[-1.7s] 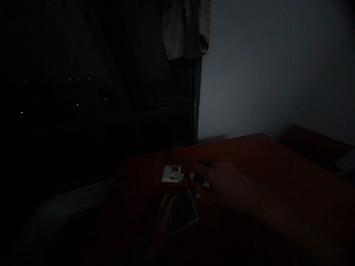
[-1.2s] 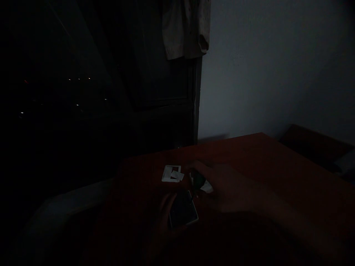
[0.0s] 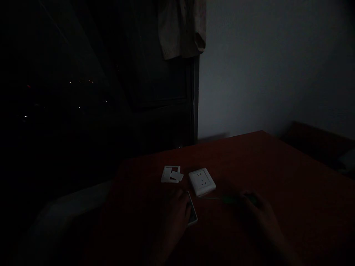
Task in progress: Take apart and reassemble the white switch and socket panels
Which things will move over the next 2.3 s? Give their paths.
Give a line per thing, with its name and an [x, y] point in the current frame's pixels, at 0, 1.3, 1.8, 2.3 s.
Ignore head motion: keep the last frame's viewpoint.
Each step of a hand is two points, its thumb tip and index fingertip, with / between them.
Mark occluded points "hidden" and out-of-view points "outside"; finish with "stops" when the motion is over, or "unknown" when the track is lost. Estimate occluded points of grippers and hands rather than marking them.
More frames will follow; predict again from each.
left hand: [186, 204]/[190, 204] [193, 200]/[191, 192] [158, 193]/[159, 191] unknown

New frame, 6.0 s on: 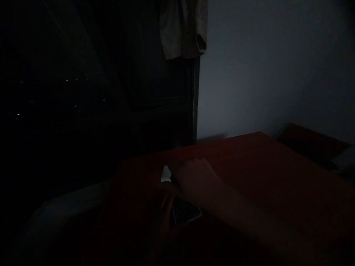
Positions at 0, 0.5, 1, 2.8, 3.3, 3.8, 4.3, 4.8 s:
green-handled screwdriver: [175, 182] [174, 182] [176, 182] [178, 185] [181, 187] [183, 190] [224, 187] [224, 202]
left hand: [178, 211]/[176, 202] [178, 210]/[176, 201] [179, 210]/[177, 201] [178, 210]/[177, 201] [179, 211]/[177, 201] [185, 221]/[178, 192] [173, 209]/[177, 205] [182, 209]/[181, 199]
right hand: [167, 183]/[173, 175] [171, 189]/[165, 174] [166, 186]/[166, 169] [177, 191]/[167, 172] [177, 196]/[168, 173] [191, 197]/[171, 189] [232, 176]/[233, 177] [233, 189]/[233, 192]

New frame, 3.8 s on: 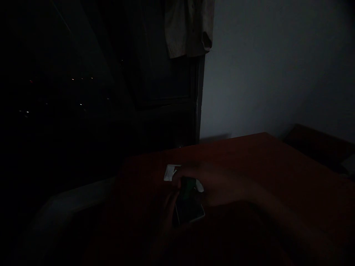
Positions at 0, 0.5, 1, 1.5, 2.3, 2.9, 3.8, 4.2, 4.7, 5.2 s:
green-handled screwdriver: [187, 189] [228, 188] [228, 203] [228, 206] [215, 191] [201, 186] [191, 192] [188, 192] [184, 195] [190, 189]
left hand: [188, 221]/[181, 191] [175, 208]/[180, 204] [185, 208]/[184, 199] unknown
right hand: [195, 197]/[176, 188] [237, 177]/[238, 178] [237, 190]/[237, 193] [237, 193]/[236, 195] [224, 179]/[226, 178] [199, 186]/[197, 178] [195, 197]/[184, 185] [190, 197]/[183, 185] [185, 203]/[172, 188] [186, 197]/[179, 180]

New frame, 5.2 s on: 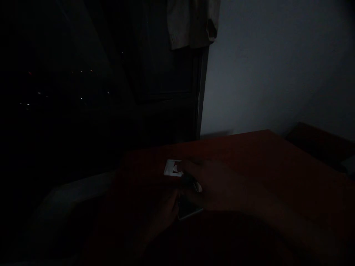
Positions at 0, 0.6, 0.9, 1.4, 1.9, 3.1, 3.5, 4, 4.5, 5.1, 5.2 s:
green-handled screwdriver: [189, 183] [190, 181] [192, 178] [200, 174] [213, 184] [206, 184] [213, 183] [221, 182] [228, 185] [225, 192] [221, 191]
left hand: [176, 201]/[183, 198] [176, 202]/[182, 199] [176, 202]/[181, 200] [175, 205]/[178, 203] [176, 203]/[178, 202] [178, 205]/[180, 203] [179, 204]/[185, 202] [180, 197]/[186, 198] [157, 186]/[162, 182] [152, 201]/[155, 200] [153, 201]/[155, 200]
right hand: [186, 191]/[179, 174] [191, 186]/[180, 177] [188, 183]/[182, 171] [200, 176]/[192, 166] [222, 179]/[218, 169] [211, 181]/[207, 171] [221, 179]/[217, 169] [230, 178]/[226, 170] [238, 181]/[236, 174] [234, 195]/[224, 190] [231, 194]/[222, 189]

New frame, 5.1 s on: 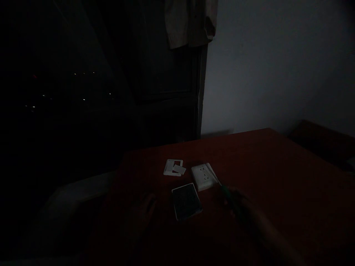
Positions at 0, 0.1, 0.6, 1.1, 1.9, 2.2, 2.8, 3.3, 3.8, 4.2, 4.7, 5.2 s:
green-handled screwdriver: [225, 191] [221, 191] [212, 190] [208, 193] [210, 192] [212, 193] [203, 198] [206, 193] [220, 188] [214, 190] [198, 194] [199, 194]
dark square switch module: [186, 202] [186, 202] [187, 201] [189, 203] [190, 205] [189, 206] [168, 191] [189, 201] [202, 189] [197, 194] [186, 198] [185, 197]
white switch back housing: [186, 202] [186, 202] [188, 202] [190, 204] [192, 203] [191, 203] [190, 206] [190, 206] [189, 205] [136, 167] [131, 166] [131, 167]
left hand: [152, 201]/[155, 200] [153, 200]/[156, 199] [183, 218]/[180, 189] [188, 219]/[186, 190] [189, 223]/[189, 192] [188, 220]/[187, 189] [168, 198]/[166, 178] [188, 215]/[187, 183] [192, 218]/[185, 186] [144, 169]/[134, 160] [149, 168]/[139, 159] [173, 177]/[172, 166]
right hand: [235, 194]/[225, 190] [231, 194]/[222, 189] [219, 194]/[213, 189] [216, 197]/[211, 193] [216, 197]/[210, 191] [215, 199]/[209, 192] [204, 204]/[198, 194] [200, 198]/[201, 204] [212, 191]/[212, 200] [207, 194]/[207, 202] [196, 200]/[194, 196] [199, 199]/[196, 197]

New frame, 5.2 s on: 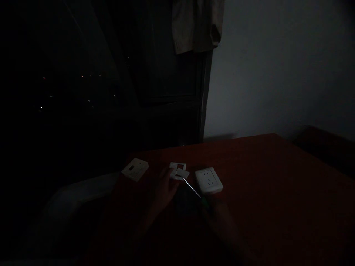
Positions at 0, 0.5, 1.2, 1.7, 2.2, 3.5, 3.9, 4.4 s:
dark square switch module: [187, 201] [188, 201] [188, 201] [188, 200] [189, 203] [192, 210] stops
small white switch rocker: [183, 174] [184, 173] [183, 175] [184, 172] [192, 198] [194, 208] stops
left hand: [176, 181]/[175, 169] [189, 175]/[183, 168] [186, 178]/[186, 168] [186, 177]/[187, 165] [195, 208]/[200, 186] [194, 206]/[195, 193] [194, 206]/[194, 193] [190, 200]/[189, 189]

